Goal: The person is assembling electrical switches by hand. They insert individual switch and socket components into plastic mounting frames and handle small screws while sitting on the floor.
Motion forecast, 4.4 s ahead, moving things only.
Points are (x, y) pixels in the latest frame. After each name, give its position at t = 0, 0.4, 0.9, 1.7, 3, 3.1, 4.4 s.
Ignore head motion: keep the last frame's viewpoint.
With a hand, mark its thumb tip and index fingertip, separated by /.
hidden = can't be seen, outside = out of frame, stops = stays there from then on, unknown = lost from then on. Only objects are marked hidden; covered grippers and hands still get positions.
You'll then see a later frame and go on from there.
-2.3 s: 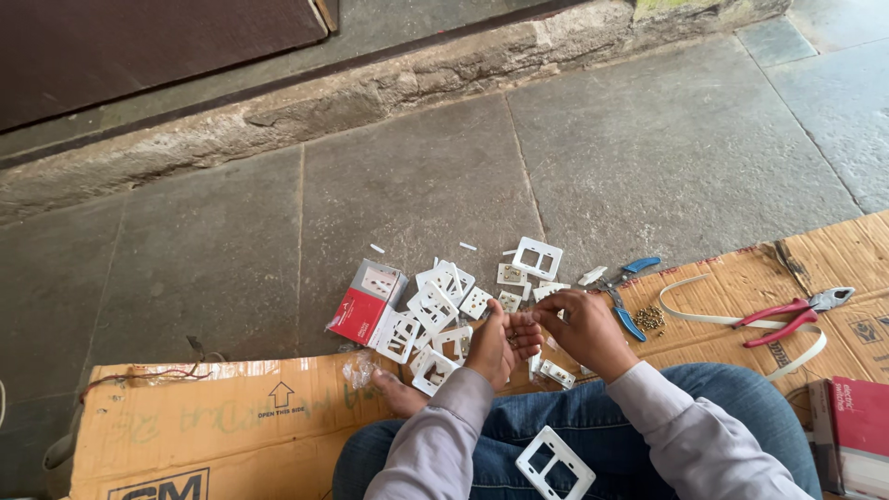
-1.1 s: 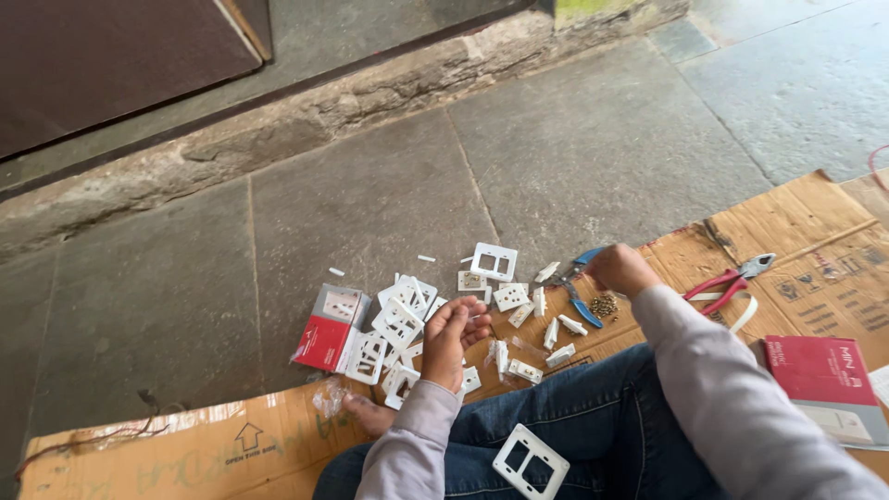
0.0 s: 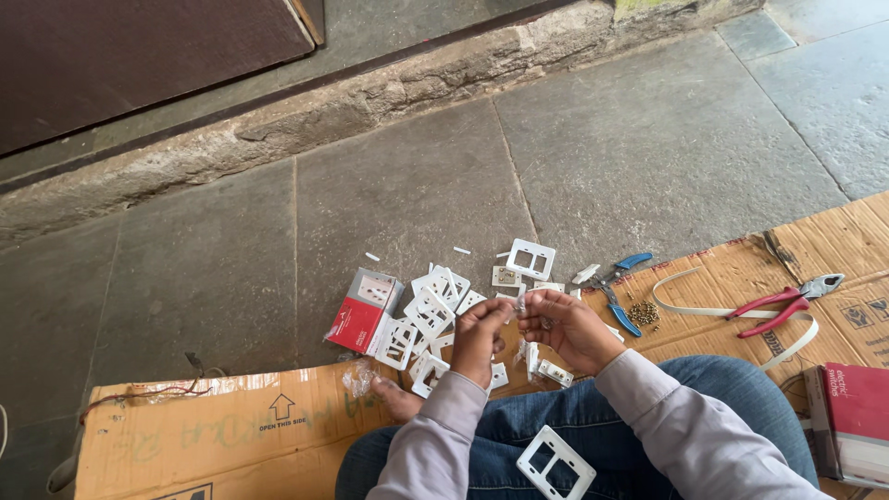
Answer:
right hand: (537, 297)/(524, 301) (527, 309)/(523, 311) (516, 315)/(516, 319) (521, 311)/(522, 305) (516, 323)/(510, 324) (517, 326)/(508, 322) (604, 245)/(583, 262)

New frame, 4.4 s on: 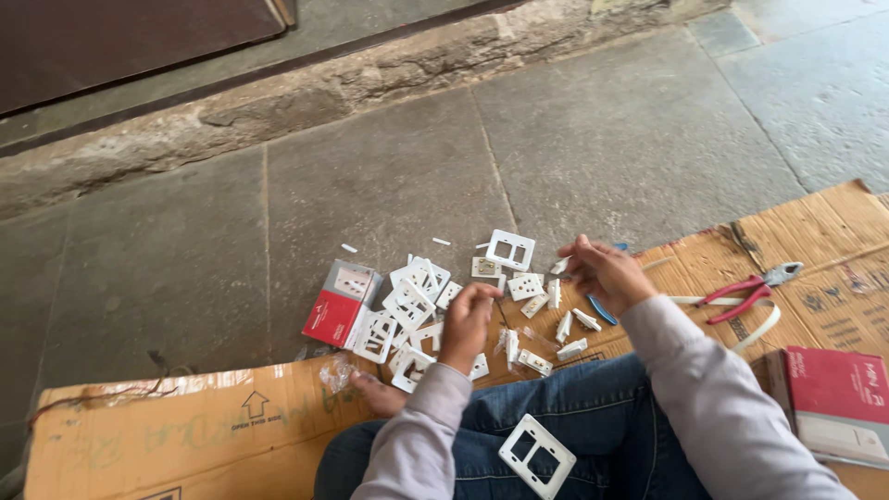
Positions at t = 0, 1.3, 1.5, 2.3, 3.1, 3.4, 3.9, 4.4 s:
small clear plastic screw packet: (497, 293) (500, 303) (501, 308) (492, 317) (491, 322) (488, 306) stops
left hand: (495, 292)/(500, 294) (499, 309)/(495, 309) (497, 315)/(500, 315) (488, 309)/(485, 312) (479, 310)/(481, 315) (475, 299)/(481, 309) (487, 299)/(484, 304) (490, 303)/(482, 294)
right hand: (580, 235)/(561, 253) (507, 305)/(505, 306) (507, 311)/(506, 315) (499, 321)/(495, 306) (500, 321)/(493, 315) (504, 314)/(495, 309) (504, 303)/(501, 299) (504, 301)/(500, 298)

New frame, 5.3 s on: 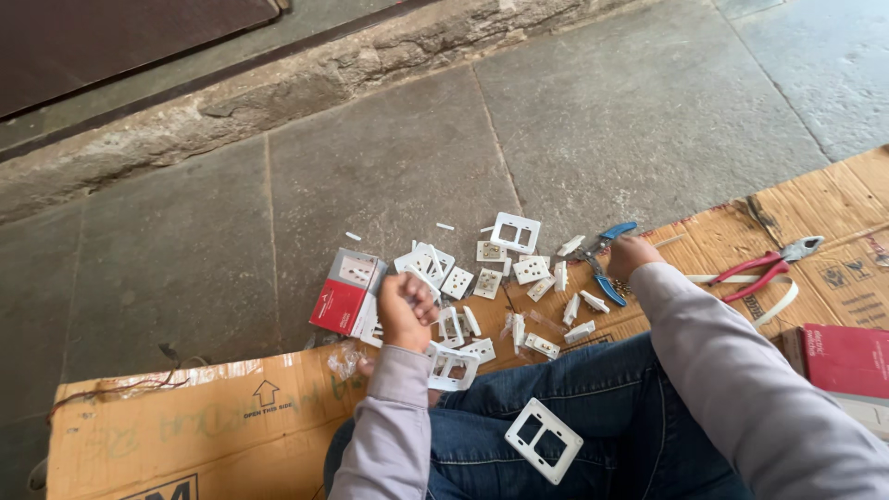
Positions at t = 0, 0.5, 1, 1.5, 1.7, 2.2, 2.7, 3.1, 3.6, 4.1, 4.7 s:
small clear plastic screw packet: hidden hidden hidden hidden (508, 277) (510, 274) (506, 304) stops
white five-pin socket module: (531, 269) (516, 274) hidden hidden hidden hidden (551, 260) stops
left hand: (403, 276)/(407, 291) (451, 275)/(460, 272) (441, 277)/(451, 271) (468, 301)/(462, 301) (460, 295)/(463, 297) (476, 268)/(476, 270) (505, 299)/(500, 301) (510, 301)/(507, 299) (495, 293)/(491, 298) (502, 294)/(497, 297) (500, 302)/(507, 294)
right hand: (610, 263)/(614, 257) (530, 283)/(509, 266) (525, 279)/(512, 269) (518, 271)/(521, 273) (518, 273)/(517, 273) (515, 265)/(515, 268) (508, 310)/(504, 308) (509, 302)/(504, 303) (510, 303)/(507, 308) (511, 293)/(512, 288) (511, 302)/(507, 292)

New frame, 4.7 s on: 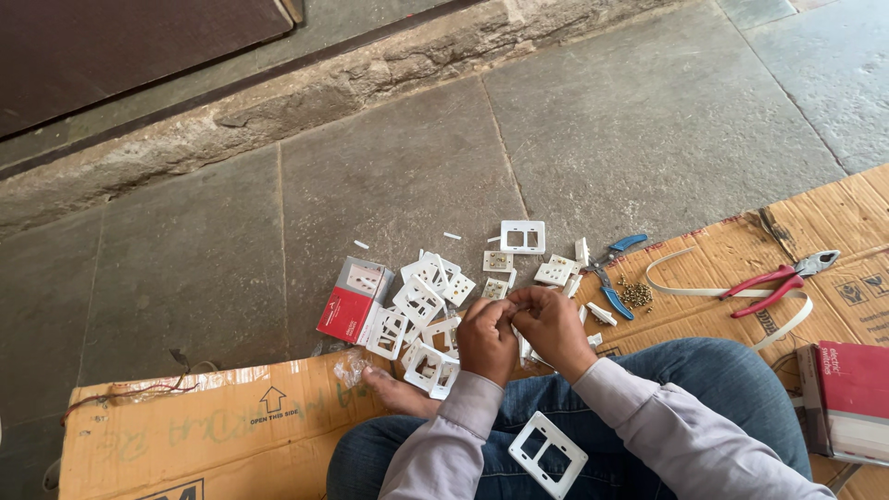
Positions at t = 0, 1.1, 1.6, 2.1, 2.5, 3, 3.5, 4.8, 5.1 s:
small clear plastic screw packet: (511, 310) (500, 319) (517, 299) (515, 301) (512, 300) (517, 300) (431, 295) (517, 295) (524, 303)
left hand: (503, 312)/(511, 305) (483, 305)/(481, 318) (510, 301)/(511, 296) (512, 304)/(508, 305) (510, 301)/(509, 306) (509, 298)/(511, 307) (427, 296)/(418, 299) (521, 298)/(512, 291) (519, 297)/(516, 301)
right hand: (514, 312)/(511, 302) (519, 303)/(513, 305) (528, 288)/(519, 290) (522, 293)/(518, 298) (519, 303)/(515, 299) (531, 289)/(527, 291) (626, 270)/(636, 258) (527, 296)/(519, 296) (529, 305)/(530, 301)

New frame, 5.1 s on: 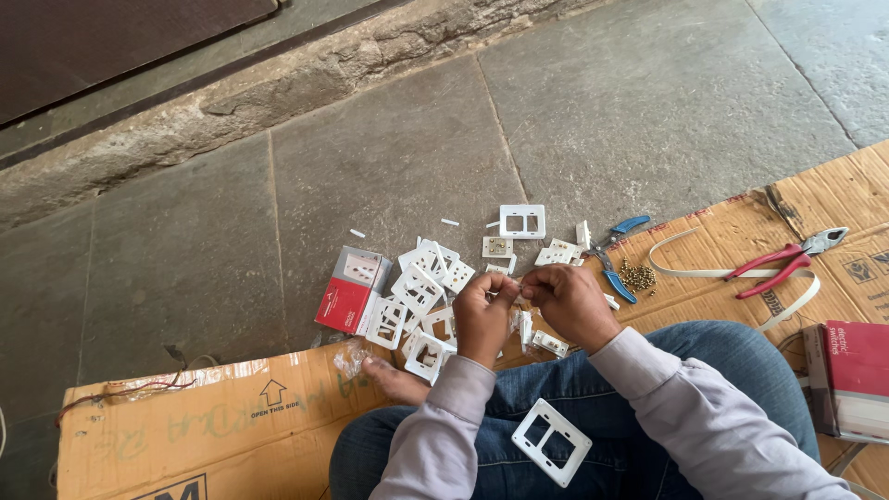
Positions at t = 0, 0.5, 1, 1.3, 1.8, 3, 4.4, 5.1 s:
left hand: (515, 282)/(513, 287) (502, 286)/(501, 282) (503, 285)/(502, 276) (507, 292)/(501, 285) (502, 287)/(497, 288) (496, 286)/(497, 289) (375, 428)/(343, 378) (481, 334)/(483, 333)
right hand: (526, 290)/(527, 286) (518, 291)/(511, 298) (517, 283)/(509, 278) (519, 279)/(513, 279) (524, 276)/(507, 279) (516, 287)/(511, 283) (536, 346)/(529, 314) (532, 325)/(531, 317)

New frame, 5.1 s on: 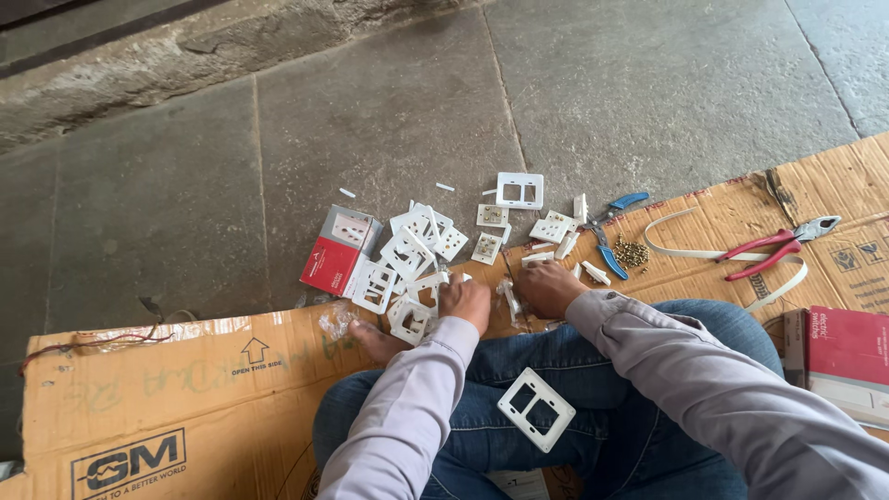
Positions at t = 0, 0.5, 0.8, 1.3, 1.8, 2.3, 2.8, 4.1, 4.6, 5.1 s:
small clear plastic screw packet: hidden hidden (503, 263) (502, 267) (516, 283) (507, 266) (507, 274) (518, 266) (532, 247) (510, 264)
left hand: (475, 305)/(477, 304) (499, 290)/(506, 286) (496, 273)/(495, 271) (502, 274)/(498, 272) (459, 260)/(458, 259) (490, 256)/(496, 258) (492, 257)/(496, 258) (510, 262)/(525, 262) (383, 259)/(385, 236) (499, 271)/(490, 261)
right hand: (527, 298)/(526, 290) (555, 240)/(547, 229) (530, 267)/(509, 256) (509, 269)/(507, 271) (519, 282)/(521, 284) (515, 269)/(515, 261) (517, 267)/(508, 259) (524, 258)/(517, 252) (535, 251)/(530, 245) (522, 263)/(504, 244)

